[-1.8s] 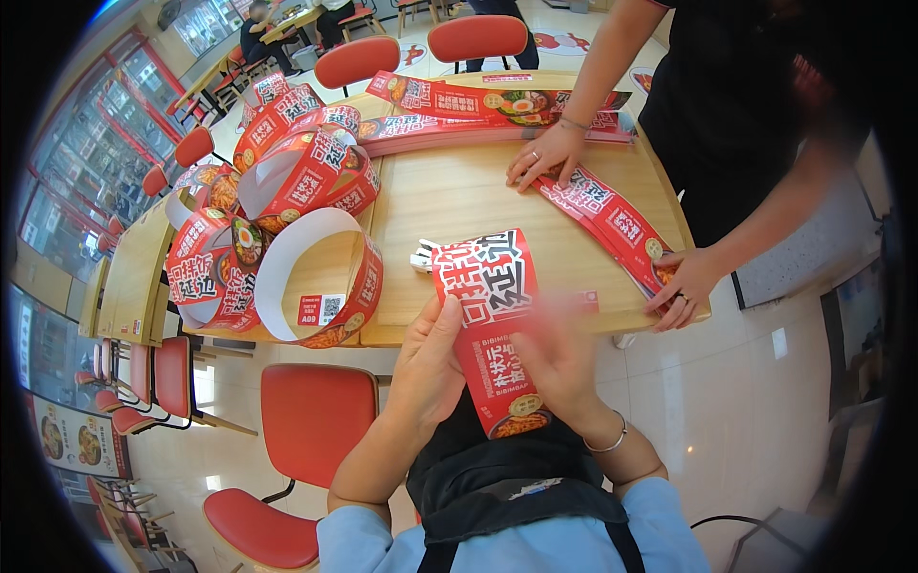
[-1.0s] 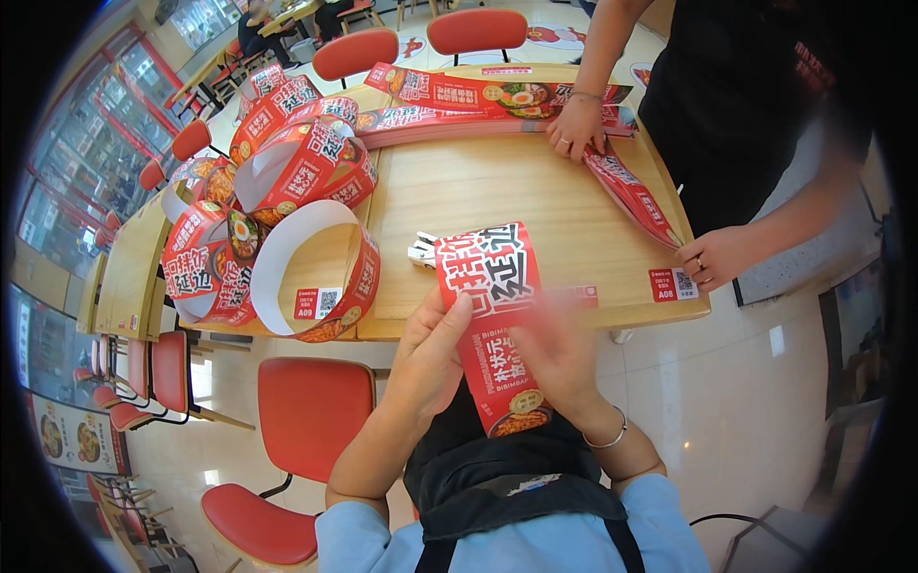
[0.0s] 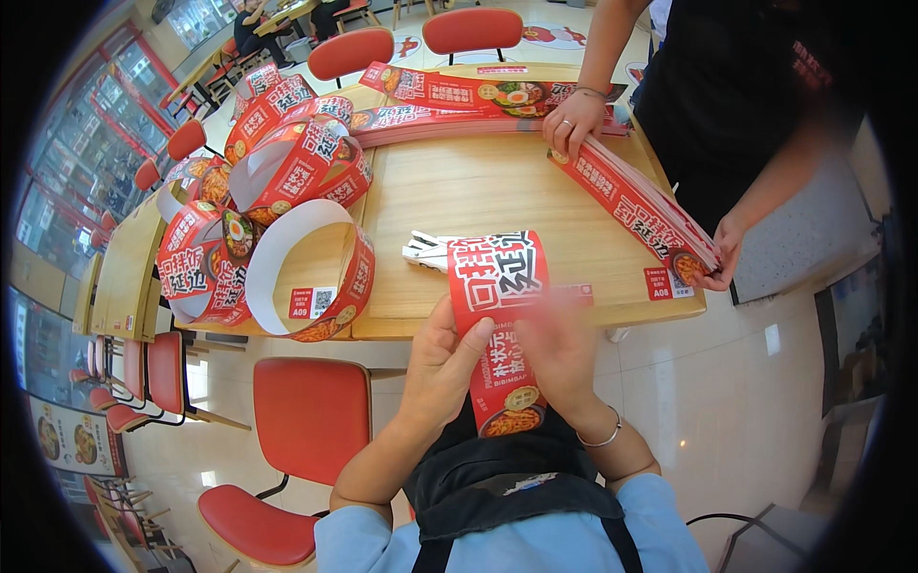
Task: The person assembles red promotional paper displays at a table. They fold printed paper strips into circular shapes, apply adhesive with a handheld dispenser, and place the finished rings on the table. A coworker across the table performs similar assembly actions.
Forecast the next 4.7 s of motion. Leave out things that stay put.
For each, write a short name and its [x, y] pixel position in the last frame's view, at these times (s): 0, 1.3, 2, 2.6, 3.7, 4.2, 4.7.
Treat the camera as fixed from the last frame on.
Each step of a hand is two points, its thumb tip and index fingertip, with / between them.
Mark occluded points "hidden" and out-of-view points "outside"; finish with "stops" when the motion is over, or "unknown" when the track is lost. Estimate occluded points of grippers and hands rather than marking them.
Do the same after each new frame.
red printed paper strip: [499, 324] [502, 326] [498, 330] [489, 336] [424, 368] stops
white plier stapler: [429, 251] [429, 251] [429, 251] [429, 251] [507, 384] [476, 386] [463, 385]
left hand: [490, 321]/[490, 284] [491, 323]/[492, 291] [485, 321]/[489, 291] [476, 346]/[479, 326] [412, 338]/[422, 331] [418, 348]/[423, 344] [420, 356]/[421, 352]
right hand: [517, 321]/[527, 316] [520, 323]/[532, 320] [515, 321]/[525, 319] [499, 337]/[513, 336] [524, 423]/[513, 392] [503, 425]/[497, 385] [500, 419]/[497, 371]

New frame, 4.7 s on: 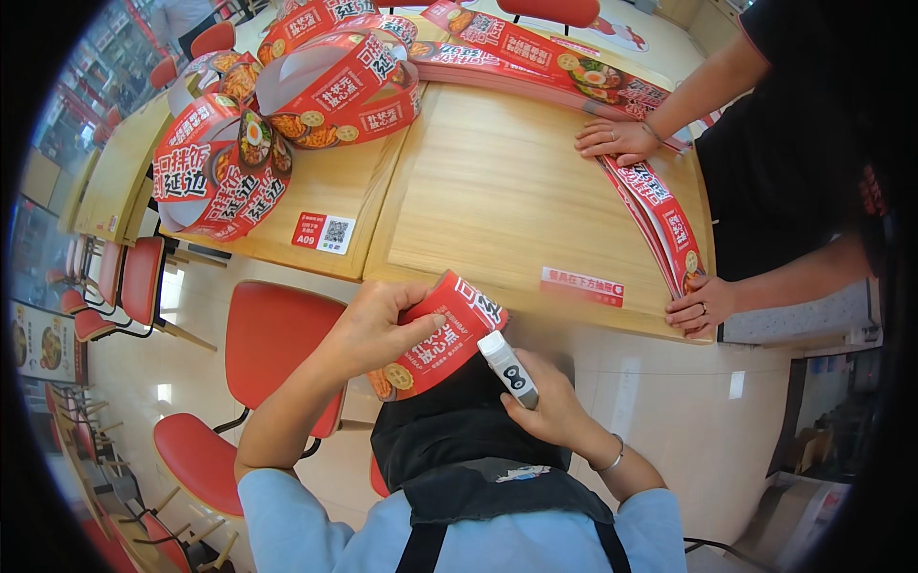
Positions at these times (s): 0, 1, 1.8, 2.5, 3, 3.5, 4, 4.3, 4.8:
red printed paper strip: [439, 335] [455, 340] [458, 338] [470, 336] [482, 334] [429, 294] [539, 107] [549, 116] [518, 122]
white plier stapler: [509, 370] [505, 367] [507, 367] [515, 364] [516, 358] [521, 342] [504, 271] [493, 231] [493, 231]
red printed paper strip: [548, 56] [548, 56] [548, 56] [548, 56] [548, 56] [548, 56] [548, 56] [548, 56] [538, 11]
left hand: [446, 321]/[446, 316] [454, 334]/[460, 321] [460, 332]/[464, 320] [472, 335]/[474, 320] [476, 327]/[478, 309] [429, 258]/[433, 239] [582, 144]/[587, 136] [496, 194]/[502, 156] [418, 259]/[413, 222]
right hand: [505, 401]/[513, 351] [497, 394]/[511, 359] [498, 392]/[513, 357] [503, 385]/[516, 357] [507, 379]/[520, 342] [542, 363]/[556, 308] [473, 258]/[484, 209] [498, 181]/[504, 161] [565, 8]/[563, 5]

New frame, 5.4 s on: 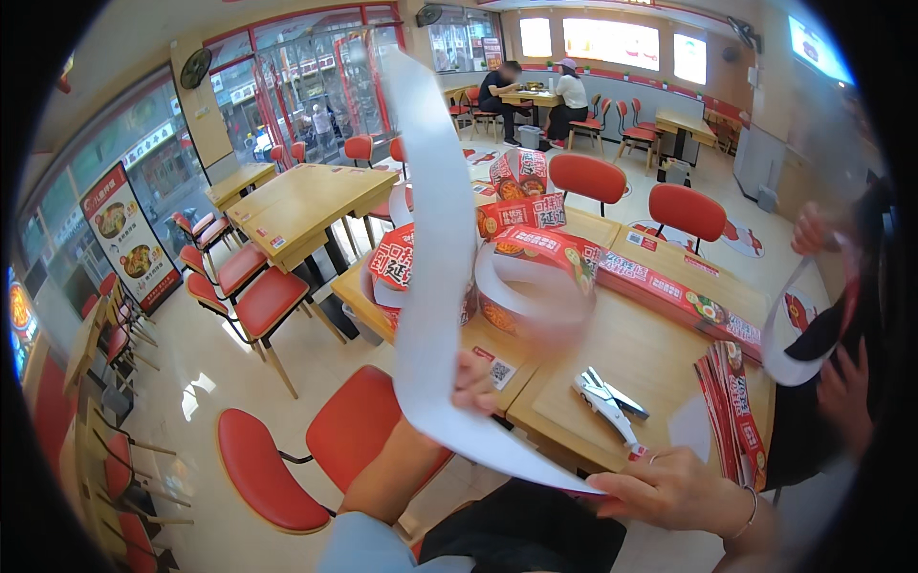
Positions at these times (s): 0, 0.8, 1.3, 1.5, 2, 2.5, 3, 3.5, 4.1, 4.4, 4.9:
red printed paper strip: [430, 344] [487, 485] [546, 533] [578, 527] [557, 515] [604, 519] [605, 486] [606, 479] [614, 476] stops
left hand: [439, 360]/[458, 352] [457, 426]/[476, 418] [490, 464]/[496, 456] [513, 489]/[521, 477] [507, 476]/[508, 470] [584, 524]/[603, 491] [600, 508]/[608, 488] [596, 449]/[619, 458] [597, 457]/[621, 461] [604, 473]/[624, 461] [604, 471]/[624, 461]
right hand: [611, 512]/[602, 492] [639, 514]/[624, 477] [674, 503]/[677, 487] [654, 502]/[656, 486] [625, 522]/[622, 511] [630, 484]/[637, 472] [626, 499]/[637, 496] [608, 496]/[621, 491] [622, 478]/[635, 478] stops

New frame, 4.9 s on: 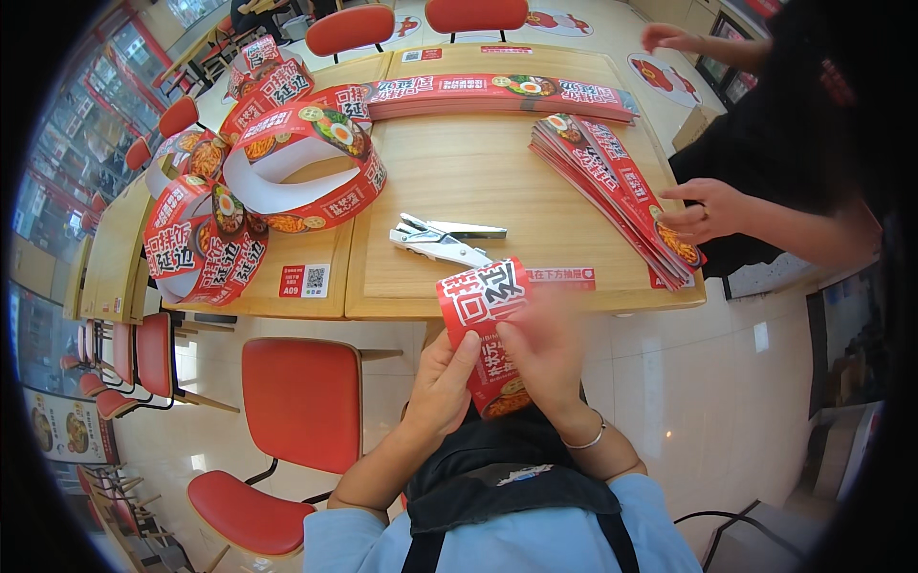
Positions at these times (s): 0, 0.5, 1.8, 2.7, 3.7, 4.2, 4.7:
white plier stapler: [443, 241] [443, 241] [442, 241] [512, 351] [485, 361] [480, 363] [475, 358]
red printed paper strip: [489, 335] [490, 336] [417, 352] [396, 342] [398, 336] [409, 337] [415, 338]
left hand: [468, 337]/[491, 310] [471, 335]/[494, 310] [388, 334]/[393, 320] [380, 313]/[390, 301] [397, 325]/[393, 319] [407, 331]/[401, 322] [412, 332]/[406, 325]
right hand: [499, 327]/[514, 318] [504, 325]/[515, 317] [463, 267]/[483, 215] [521, 397]/[505, 361] [504, 383]/[489, 332] [500, 386]/[490, 328] [483, 383]/[484, 328]

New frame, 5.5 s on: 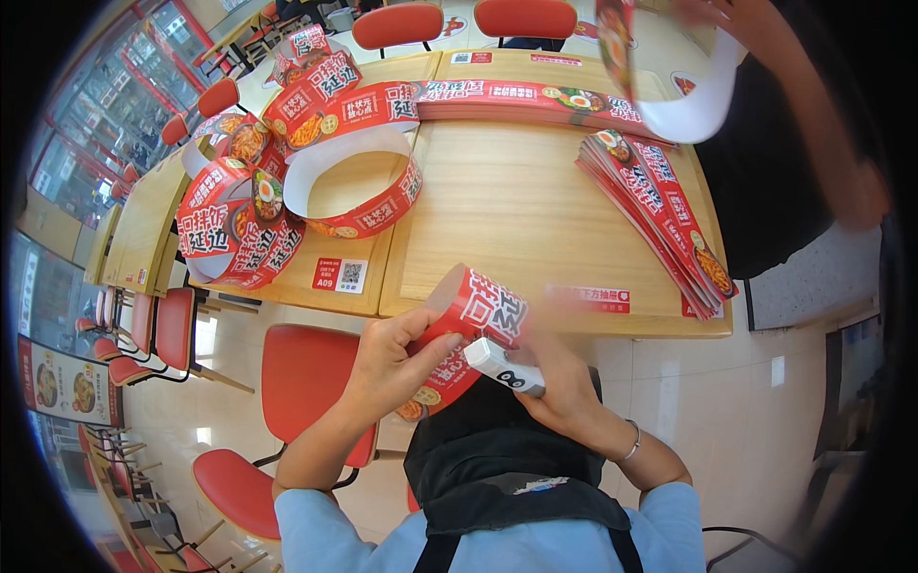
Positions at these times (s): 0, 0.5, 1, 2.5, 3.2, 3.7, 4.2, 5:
white plier stapler: [503, 368] [500, 367] [500, 366] [525, 271] [502, 248] stops
red printed paper strip: [462, 337] [462, 334] [463, 333] [472, 250] [546, 195] [527, 180] [527, 180] hidden
left hand: [459, 339]/[458, 325] [455, 338]/[454, 325] [453, 337]/[455, 327] [498, 196]/[491, 175] [504, 284]/[506, 252] [470, 293]/[467, 274] [473, 290]/[467, 275] [463, 294]/[458, 283]
right hand: [516, 385]/[525, 345] [515, 380]/[523, 336] [516, 383]/[523, 339] [525, 288]/[538, 248] [487, 129]/[486, 118] [518, 121]/[511, 97] [524, 117]/[518, 89] [368, 215]/[331, 223]

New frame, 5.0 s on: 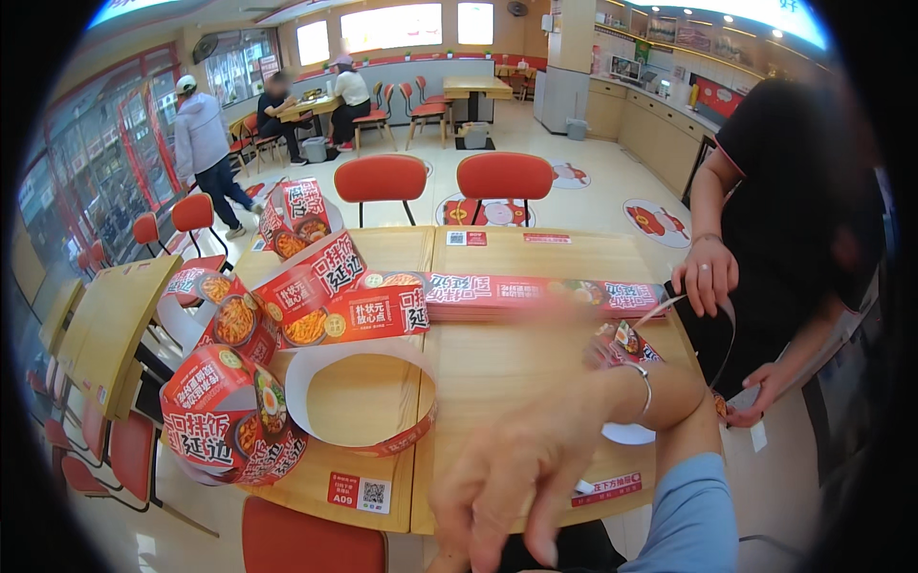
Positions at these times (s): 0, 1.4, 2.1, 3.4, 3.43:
red printed paper strip: [545, 292] [490, 212] outside outside outside
left hand: [489, 501]/[485, 492] [496, 496]/[492, 490] [323, 570]/[330, 557] [539, 572]/[552, 545] outside/[552, 546]
right hand: [536, 552]/[487, 555] [534, 226]/[544, 219] outside [585, 571]/[581, 565] [584, 569]/[581, 559]

